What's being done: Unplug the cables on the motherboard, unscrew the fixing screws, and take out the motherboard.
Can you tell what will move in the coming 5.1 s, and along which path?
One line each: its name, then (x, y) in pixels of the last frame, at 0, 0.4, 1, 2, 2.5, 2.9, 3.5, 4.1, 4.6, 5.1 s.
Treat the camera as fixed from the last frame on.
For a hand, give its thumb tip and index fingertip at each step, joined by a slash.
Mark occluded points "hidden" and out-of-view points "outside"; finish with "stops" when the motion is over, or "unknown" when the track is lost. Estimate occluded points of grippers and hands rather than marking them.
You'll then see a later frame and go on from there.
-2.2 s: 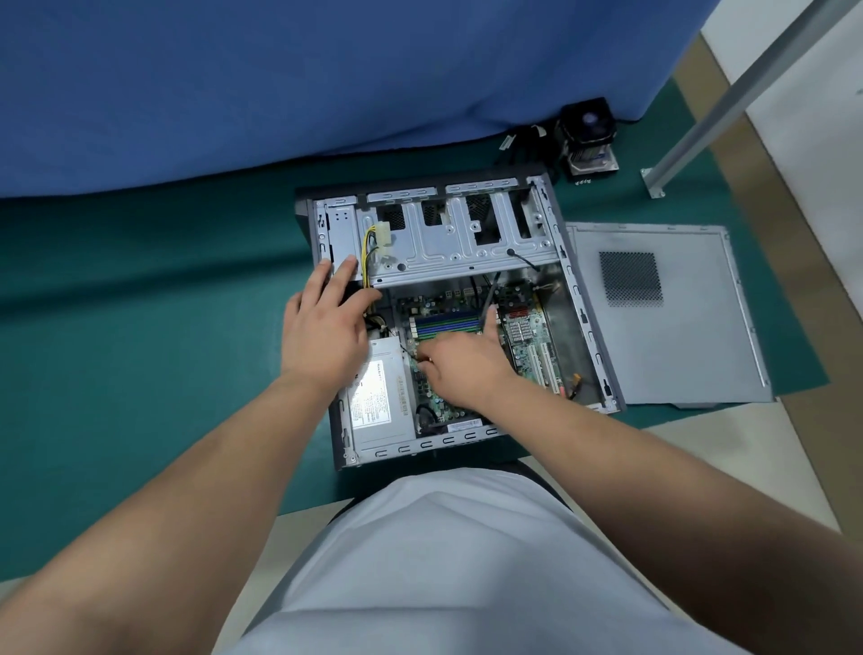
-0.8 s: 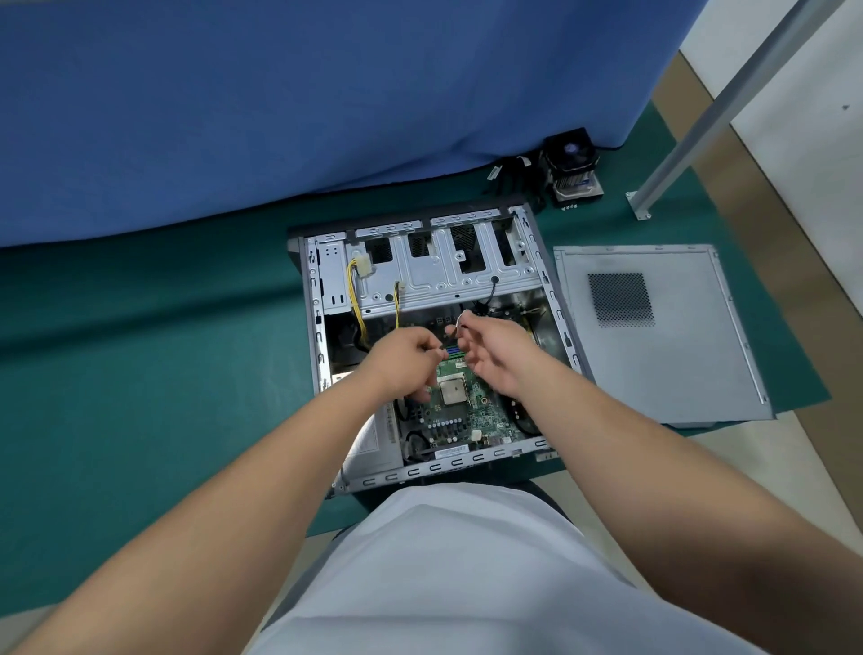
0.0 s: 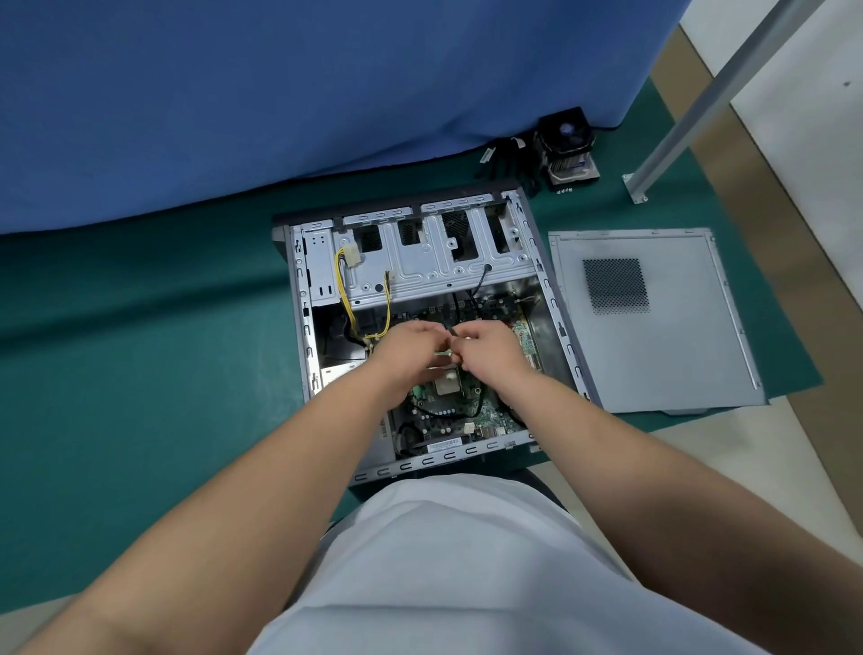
black cable with white tag: (450, 340) (469, 339) (269, 231) (404, 261) (333, 236) (306, 212) (277, 224) (222, 296) (247, 319) (247, 319)
thick yellow power cable with large white plug: (343, 286) (343, 286) (343, 286) (349, 268) (343, 303) (346, 275) (342, 285) (342, 285) (342, 285) (326, 273)
thin yellow power cable with small white plug: (388, 309) (388, 309) (388, 309) (357, 316) (344, 319) (351, 285) (402, 309) (402, 309) (366, 301) (338, 276)
left hand: (442, 340)/(454, 336) (467, 367)/(476, 352) (275, 248)/(297, 247) (355, 283)/(340, 281) (348, 312)/(350, 299) (332, 288)/(344, 281) (289, 257)/(300, 265) (149, 275)/(169, 278) (319, 277)/(318, 278) (322, 270)/(320, 281)
right hand: (452, 338)/(442, 345) (463, 260)/(450, 274) (401, 287)/(394, 292) (412, 217)/(400, 239) (327, 185)/(321, 209) (294, 178)/(293, 204) (275, 193)/(280, 205) (410, 322)/(417, 339) (360, 300)/(371, 319) (339, 277)/(345, 281)

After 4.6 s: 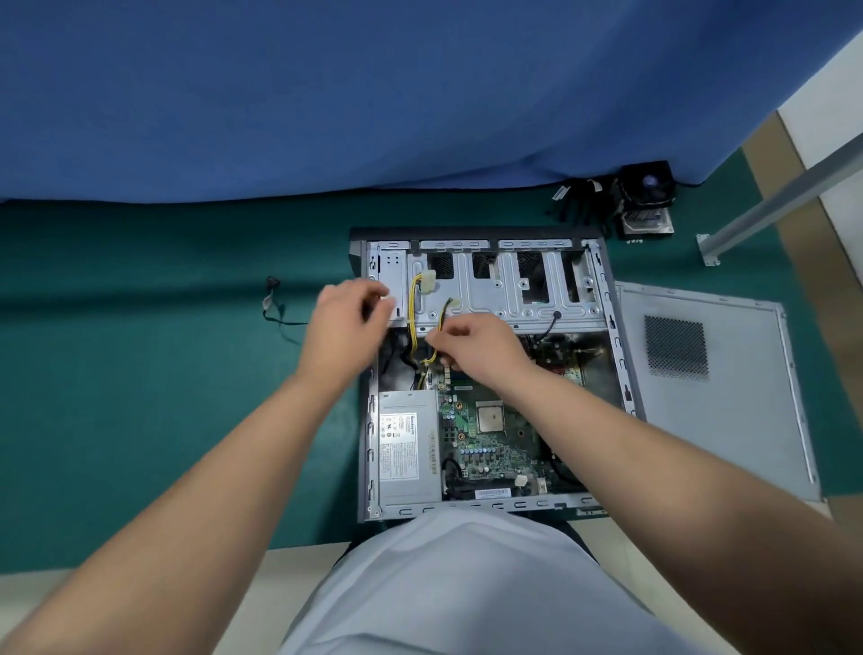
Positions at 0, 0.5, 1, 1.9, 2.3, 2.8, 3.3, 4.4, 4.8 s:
thick yellow power cable with large white plug: (411, 311) (399, 297) (411, 299) (442, 298) (417, 298) stops
thin yellow power cable with small white plug: (438, 334) (414, 303) (423, 306) (446, 301) (424, 303) stops
black cable with yellow plug: (519, 390) (519, 390) (519, 390) (519, 390) (519, 390) (538, 378) (560, 364) (562, 355) (565, 351)
left hand: (393, 300)/(390, 300) (396, 293)/(391, 303) (410, 309)/(414, 298) (407, 330)/(417, 308) (429, 341)/(418, 296) (445, 373)/(442, 337) (462, 386)/(472, 361) (465, 370)/(475, 327) (458, 366)/(465, 323)
right hand: (430, 330)/(437, 351) (411, 302)/(418, 308) (428, 289)/(435, 301) (585, 326)/(573, 320) (533, 400)/(538, 383) (554, 414)/(549, 411) (586, 391)/(584, 383) (582, 375)/(583, 369) (583, 364)/(588, 353)

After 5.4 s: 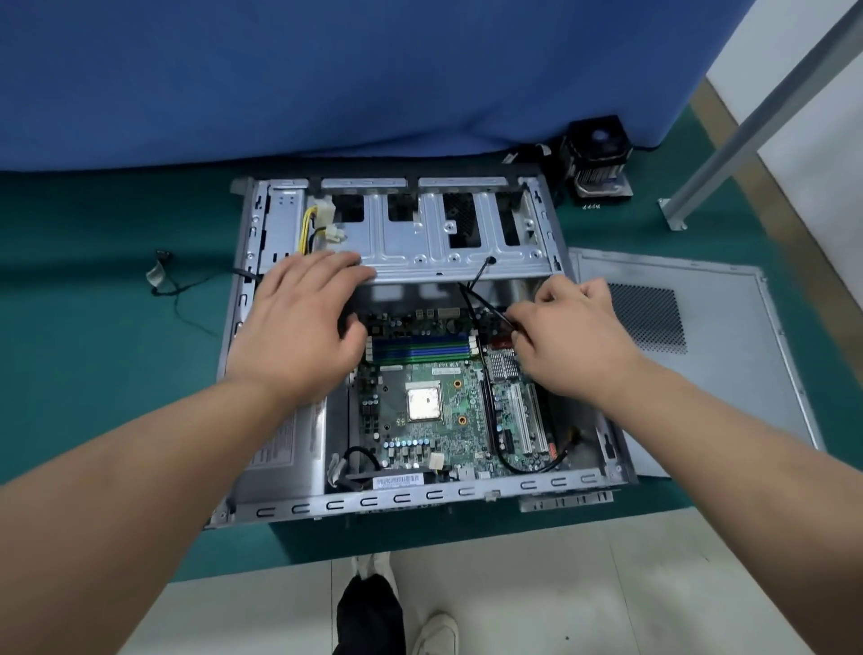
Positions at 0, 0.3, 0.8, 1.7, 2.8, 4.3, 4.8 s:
black cable with yellow plug: (494, 309) (481, 301) (411, 335) (456, 235) (459, 211) (457, 224) (457, 214)
black cable with orange plug: (504, 462) (504, 462) (504, 462) (504, 462) (504, 462) (504, 462) (494, 428)
left hand: (356, 317)/(366, 268) (357, 319)/(367, 268) (357, 321)/(367, 271) (355, 323)/(366, 272) (455, 229)/(444, 216) (422, 238)/(454, 217) (425, 238)/(456, 204)
right hand: (512, 320)/(511, 321) (489, 301)/(482, 299) (435, 343)/(395, 333) (465, 234)/(463, 249) (470, 259)/(457, 254) (540, 299)/(526, 303) (529, 431)/(527, 437)

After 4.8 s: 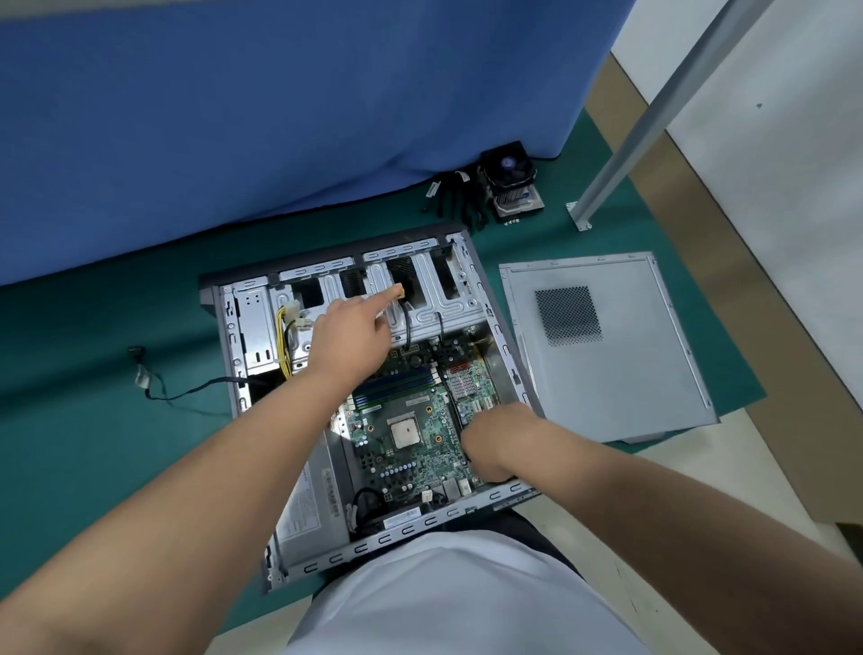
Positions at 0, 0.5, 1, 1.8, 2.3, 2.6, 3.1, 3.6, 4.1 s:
black cable with orange plug: (467, 450) (462, 404) (467, 390) (454, 348) (463, 310) (467, 304) (483, 298) (470, 306) (461, 288)
left hand: (381, 317)/(401, 280) (424, 329)/(440, 327) (420, 361)/(435, 367) (442, 316)/(461, 325) (441, 270)/(447, 279) (438, 260)/(445, 258) (401, 308)/(410, 286) (473, 336)/(465, 329) (463, 335)/(460, 358)
right hand: (492, 453)/(492, 455) (473, 430)/(468, 425) (491, 422)/(474, 417) (485, 371)/(463, 369) (470, 331)/(469, 301) (477, 325)/(473, 304) (488, 297)/(477, 285) (468, 283)/(468, 292) (462, 286)/(456, 274)

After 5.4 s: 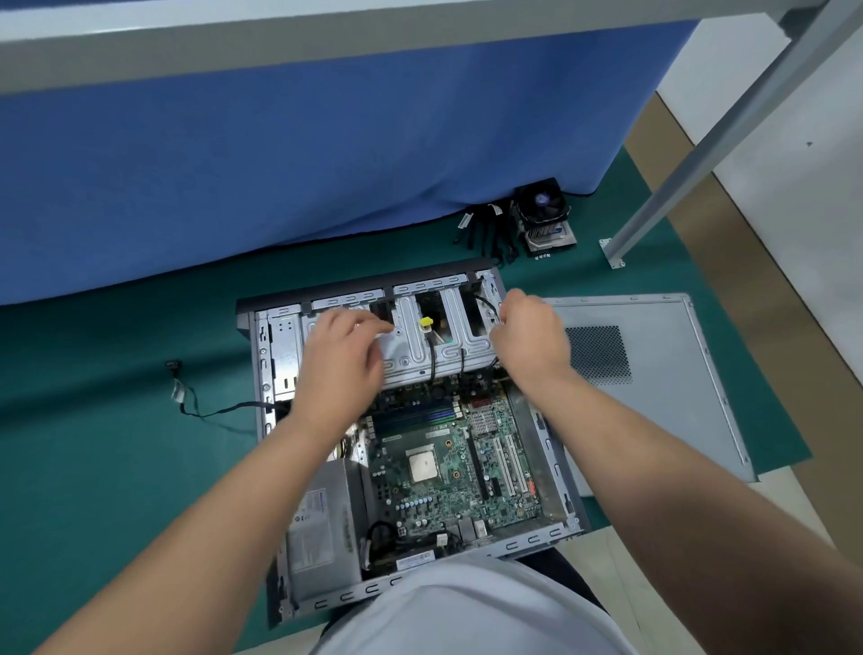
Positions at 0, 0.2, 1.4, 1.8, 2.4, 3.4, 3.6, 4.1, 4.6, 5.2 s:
yellow and green screwdriver: hidden hidden hidden hidden hidden (541, 308) (470, 396) (431, 399) (394, 422) (370, 425)
left hand: (370, 345)/(382, 331) (343, 370)/(355, 350) (359, 439)/(358, 409) (361, 442)/(360, 407) (406, 376)/(404, 343) (422, 365)/(411, 316) (407, 389)/(409, 352) (381, 441)/(388, 421) (318, 422)/(324, 381) (313, 426)/(322, 382)
right hand: (505, 326)/(510, 317) (504, 326)/(520, 316) (460, 428)/(464, 398) (460, 423)/(463, 392) (566, 344)/(555, 341) (541, 340)/(530, 337) (492, 403)/(475, 392) (438, 377)/(459, 360) (392, 422)/(394, 401) (374, 430)/(367, 412)

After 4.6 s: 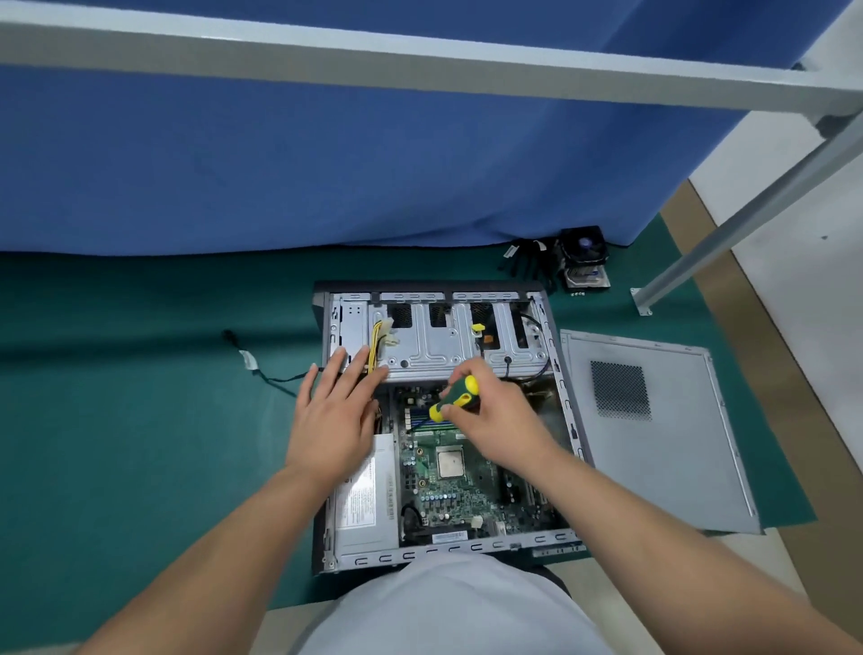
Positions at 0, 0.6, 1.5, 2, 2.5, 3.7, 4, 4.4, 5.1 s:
yellow and green screwdriver: (446, 406) (421, 409) (415, 411) (407, 411) (405, 413) (414, 403) (416, 404) (408, 412) (409, 410)
right hand: (443, 407)/(450, 387) (421, 415)/(422, 395) (409, 413)/(415, 393) (397, 409)/(407, 379) (407, 408)/(409, 383) (398, 394)/(417, 377) (406, 398)/(414, 374) (410, 409)/(407, 384) (408, 406)/(409, 375)

